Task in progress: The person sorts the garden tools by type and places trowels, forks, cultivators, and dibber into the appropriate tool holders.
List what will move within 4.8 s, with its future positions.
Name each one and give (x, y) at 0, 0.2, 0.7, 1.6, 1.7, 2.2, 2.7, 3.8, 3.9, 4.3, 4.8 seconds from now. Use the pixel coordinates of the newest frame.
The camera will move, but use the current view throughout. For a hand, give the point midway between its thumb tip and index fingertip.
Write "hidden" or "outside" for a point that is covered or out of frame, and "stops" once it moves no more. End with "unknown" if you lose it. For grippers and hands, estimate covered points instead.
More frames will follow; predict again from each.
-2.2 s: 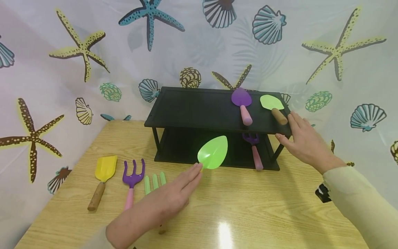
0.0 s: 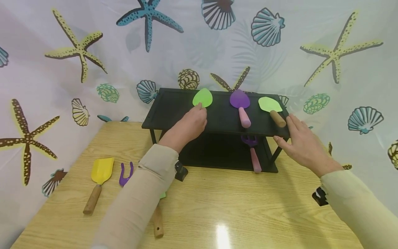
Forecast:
left hand: (206, 118) (206, 118) (212, 110) (200, 112) (197, 115) (184, 132) (175, 153) (169, 192) (170, 196) (176, 209) (168, 206)

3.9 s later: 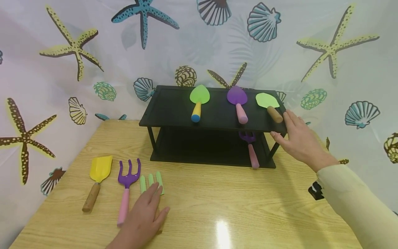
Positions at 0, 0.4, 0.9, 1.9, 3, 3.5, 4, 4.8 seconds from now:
green fork with wooden handle: (154, 194) (154, 194) (156, 194) (161, 188) (183, 166) (196, 156) (207, 149) (220, 144)
left hand: (168, 193) (174, 206) (166, 203) (160, 199) (181, 174) (195, 164) (207, 154) (223, 148)

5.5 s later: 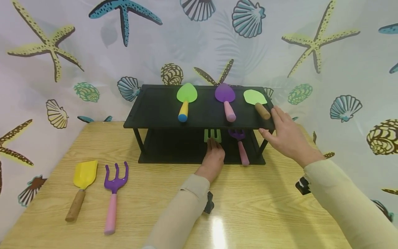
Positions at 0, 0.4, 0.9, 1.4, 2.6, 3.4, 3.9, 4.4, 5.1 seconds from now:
left hand: (219, 147) (221, 146) (220, 146) (215, 152) (173, 176) (139, 185) (126, 197) (127, 198) (121, 199)

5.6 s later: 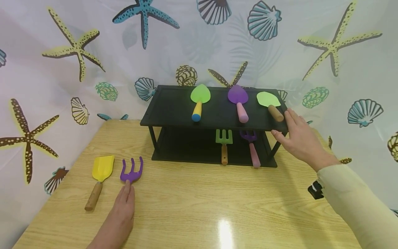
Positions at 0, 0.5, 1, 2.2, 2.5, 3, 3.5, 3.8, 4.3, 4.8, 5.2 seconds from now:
purple cultivator with pink handle: (130, 179) (137, 178) (151, 173) (179, 151) (188, 145) (197, 142) (199, 138) stops
left hand: (135, 193) (142, 190) (153, 186) (179, 164) (189, 158) (199, 152) (203, 147) (204, 146) (206, 148) stops

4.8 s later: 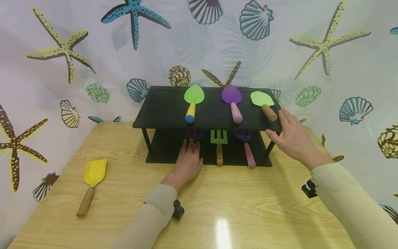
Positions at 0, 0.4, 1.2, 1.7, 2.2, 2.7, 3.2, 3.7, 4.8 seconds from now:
yellow shovel with wooden handle: (93, 182) (93, 182) (93, 182) (93, 182) (93, 182) (93, 182) (92, 182) (93, 180) (95, 172)
left hand: (201, 149) (199, 151) (173, 164) (139, 169) (106, 176) (90, 187) (98, 189) (100, 189) (102, 179)

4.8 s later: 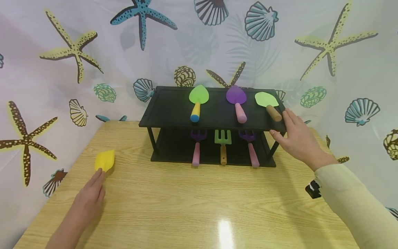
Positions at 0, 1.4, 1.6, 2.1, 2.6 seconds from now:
yellow shovel with wooden handle: (103, 169) (125, 112) (138, 108) (161, 106) (165, 102)
left hand: (109, 176) (129, 125) (140, 120) (164, 117) (169, 113)

